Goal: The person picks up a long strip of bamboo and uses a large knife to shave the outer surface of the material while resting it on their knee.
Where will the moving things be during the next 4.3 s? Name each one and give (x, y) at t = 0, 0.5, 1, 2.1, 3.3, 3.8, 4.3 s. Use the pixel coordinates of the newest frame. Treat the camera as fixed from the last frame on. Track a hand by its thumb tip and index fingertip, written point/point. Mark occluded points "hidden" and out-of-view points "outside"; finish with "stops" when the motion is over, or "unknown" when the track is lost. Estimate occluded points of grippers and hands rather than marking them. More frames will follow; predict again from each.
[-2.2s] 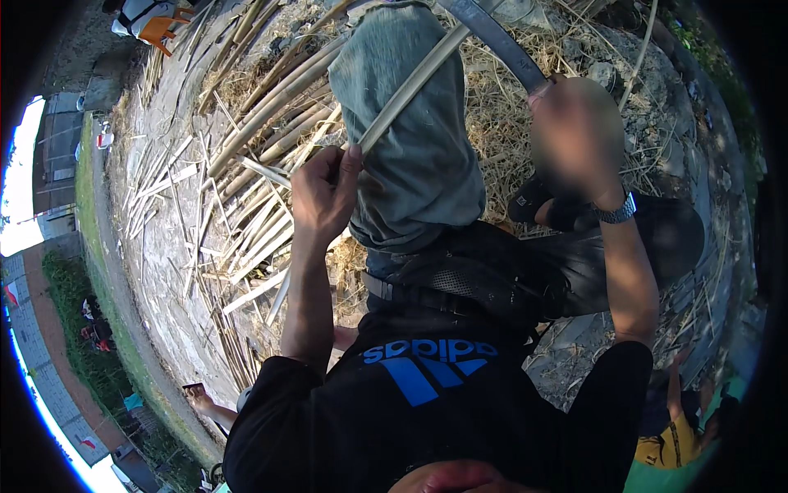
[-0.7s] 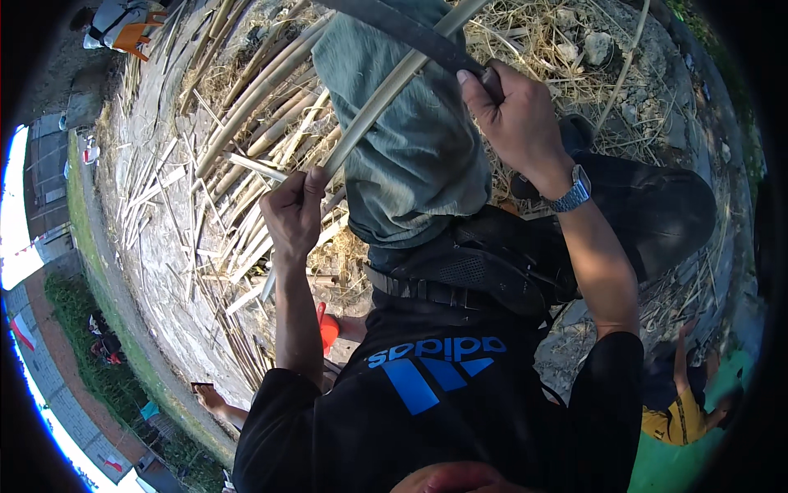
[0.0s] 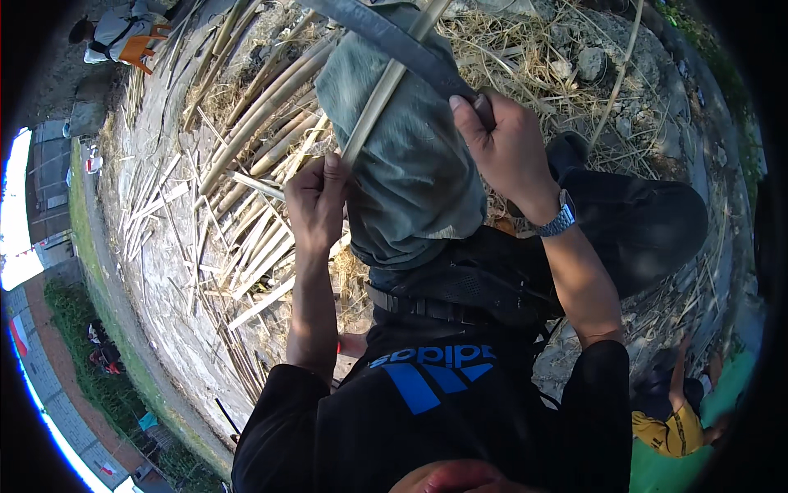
long flat bamboo strip: (369, 117) (50, 292) (436, 138) (370, 108) (358, 127) (369, 129) (391, 130)
large knife with wooden handle: (400, 47) (604, 34) (587, 25) (372, 139) (340, 84) (350, 94) (386, 22)
left hand: (332, 149)/(345, 180) (44, 311)/(45, 279) (367, 156)/(383, 134) (358, 153)/(370, 153) (346, 168)/(361, 184) (351, 163)/(360, 193) (353, 193)/(357, 217)
right hand: (456, 101)/(480, 123) (545, 112)/(547, 122) (504, 94)/(512, 83) (462, 166)/(480, 140) (411, 117)/(454, 105) (435, 101)/(482, 99) (461, 64)/(504, 87)

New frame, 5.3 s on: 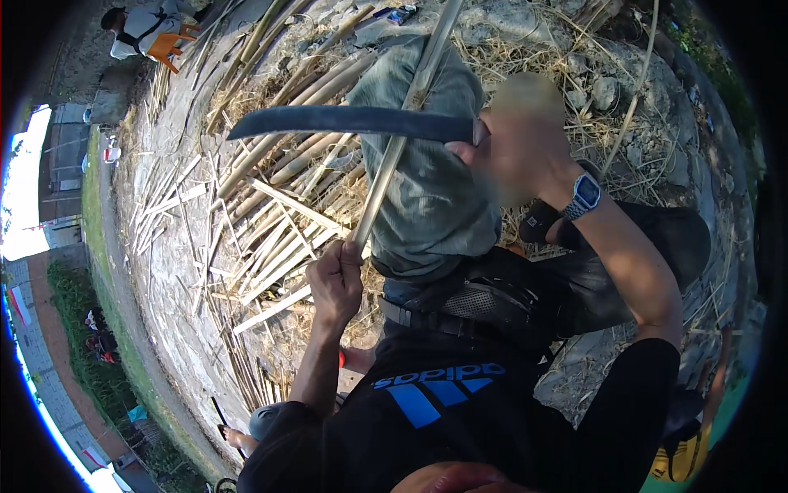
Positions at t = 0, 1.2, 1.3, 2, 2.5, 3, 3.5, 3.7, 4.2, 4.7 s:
long flat bamboo strip: (392, 158) (401, 166) (400, 160) (404, 168) (396, 158) (387, 128) (399, 149) (402, 152) (379, 156) (395, 168)
large knife with wooden handle: (379, 121) (392, 101) (388, 80) (368, 237) (449, 56) (369, 166) (390, 176) (469, 37) (386, 125) (377, 139)
left hand: (354, 231)/(357, 252) (375, 225)/(377, 251) (376, 223)/(377, 252) (373, 234)/(373, 259) (363, 231)/(366, 253) (354, 227)/(362, 252) (351, 250)/(355, 271) (352, 245)/(355, 266) (337, 247)/(340, 266) (353, 247)/(348, 274)
right hand: (451, 151)/(489, 141) (456, 186)/(498, 160) (467, 141)/(512, 129) (464, 239)/(510, 201) (519, 121)/(559, 133) (491, 183)/(534, 170) (479, 181)/(522, 160) (518, 83)/(556, 97) (465, 160)/(507, 144) (462, 168)/(504, 162)

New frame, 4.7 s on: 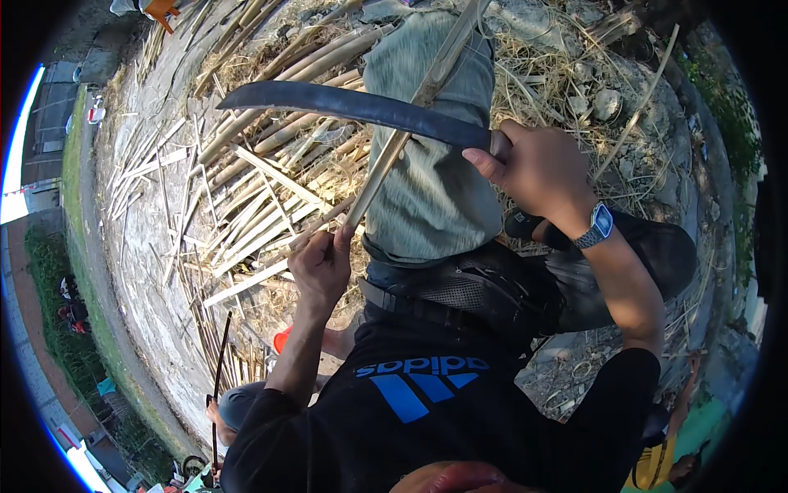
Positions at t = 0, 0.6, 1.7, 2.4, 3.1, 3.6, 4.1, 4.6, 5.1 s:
long flat bamboo strip: (394, 145) (404, 129) (400, 112) (419, 126) (417, 144) (419, 129) (429, 118) (381, 112) (375, 132)
large knife with wooden handle: (384, 111) (409, 90) (642, 25) (459, 20) (395, 106) (407, 58) (395, 64) (396, 57) (370, 103)
left hand: (342, 222)/(333, 251) (335, 222)/(323, 250) (314, 232)/(321, 250) (365, 197)/(366, 236) (370, 202)/(369, 235) (373, 196)/(369, 221) (362, 216)/(362, 251) (310, 230)/(312, 262) (309, 261)/(315, 285)
right hand: (471, 152)/(510, 153) (496, 126)/(531, 117) (637, 42)/(633, 69) (497, 68)/(530, 82) (475, 148)/(510, 142) (485, 117)/(523, 126) (484, 109)/(513, 111) (475, 109)/(505, 110) (454, 122)/(491, 113)

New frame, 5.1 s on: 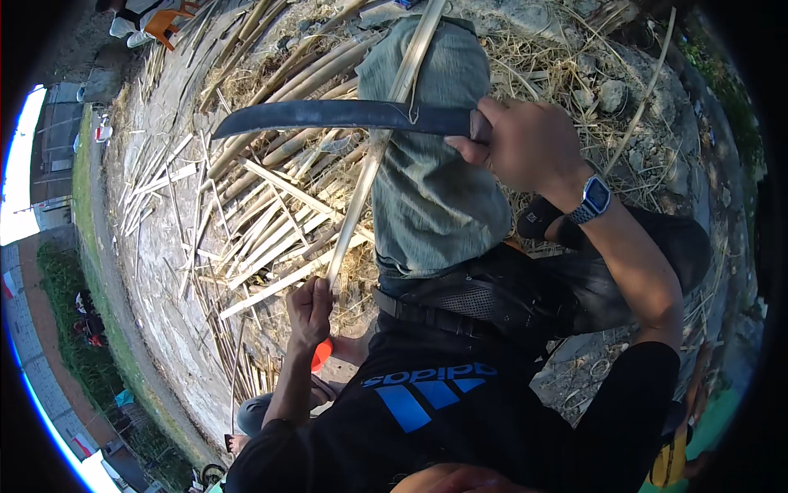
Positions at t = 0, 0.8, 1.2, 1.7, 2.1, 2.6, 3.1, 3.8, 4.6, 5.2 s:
long flat bamboo strip: (379, 142) (384, 140) (442, 156) (412, 127) (435, 127) (406, 154) (399, 120) (406, 141) (383, 111) (534, 51)
large knife with wooden handle: (369, 115) (386, 86) (404, 82) (411, 61) (392, 60) (362, 113) (380, 76) (436, 21) (609, 5) hidden
left hand: (321, 275)/(327, 299) (328, 279)/(333, 302) (332, 305)/(331, 325) (319, 301)/(317, 312) (406, 212)/(382, 194) (400, 216)/(386, 203) (373, 174)/(380, 202) (367, 216)/(379, 250) (335, 219)/(339, 239) (458, 87)/(470, 61)
right hand: (457, 129)/(494, 116) (468, 136)/(506, 127) (495, 116)/(529, 105) (497, 104)/(529, 98) (480, 113)/(508, 112) (450, 163)/(488, 147) (469, 108)/(511, 105) (516, 77)/(551, 88) (628, 32)/(630, 78) (647, 19)/(649, 27)

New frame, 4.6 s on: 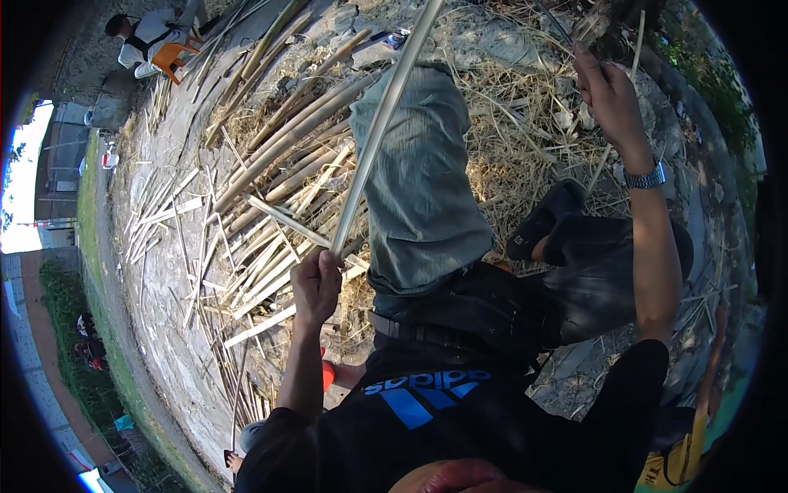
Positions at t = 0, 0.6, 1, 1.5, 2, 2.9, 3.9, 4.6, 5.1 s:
long flat bamboo strip: (369, 150) (480, 88) (468, 120) (407, 191) (419, 193) (322, 174) (452, 147) (444, 165) (400, 152)
large knife with wooden handle: (560, 27) (652, 16) (634, 13) (367, 132) (363, 179) (598, 16) (621, 30) (596, 36) (448, 86)
left hand: (330, 246)/(335, 265) (423, 126)/(430, 104) (437, 147)/(438, 172) (390, 161)/(418, 197) (419, 199)/(434, 209) (310, 248)/(326, 245) (418, 179)/(456, 179) (343, 217)/(331, 194) (372, 197)/(373, 214)
right hand: (579, 49)/(588, 93) (581, 34)/(586, 41) (578, 55)/(588, 67) (460, 206)/(500, 194) (452, 228)/(488, 200) (606, 46)/(616, 79) (552, 92)/(568, 105) (557, 89)/(571, 90) (481, 153)/(499, 145)

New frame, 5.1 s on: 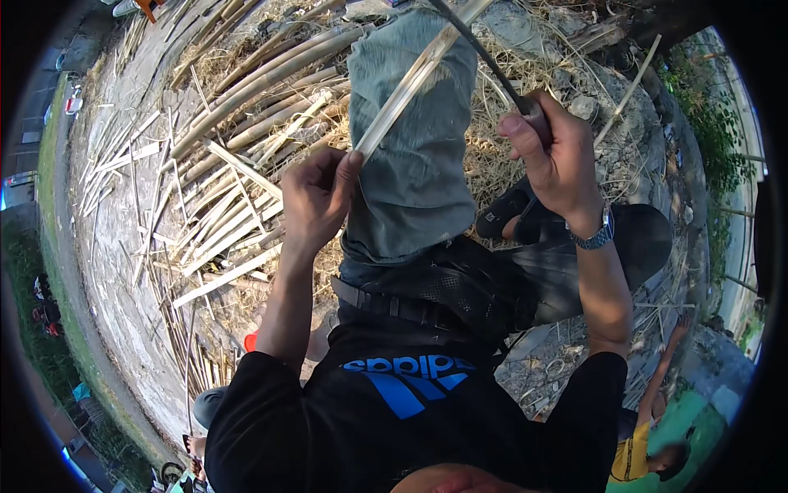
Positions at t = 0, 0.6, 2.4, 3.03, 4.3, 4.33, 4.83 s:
long flat bamboo strip: (396, 105) (406, 112) (391, 117) (421, 120) (402, 127) (399, 124) (393, 119)
large knife with wooden handle: (474, 43) (372, 56) (363, 34) (548, 3) (370, 63) (369, 49) (342, 53)
left hand: (358, 150)/(353, 169) (373, 146)/(370, 172) (354, 176)/(350, 196) (354, 205)/(351, 221) (363, 178)/(355, 211) (362, 176)/(355, 209) (352, 168)/(350, 202)
right hand: (502, 121)/(512, 117) (452, 106)/(492, 111) (435, 85)/(472, 84) (545, 18)/(563, 41) (448, 122)/(479, 120) (446, 119)/(477, 119) (442, 101)/(474, 106)

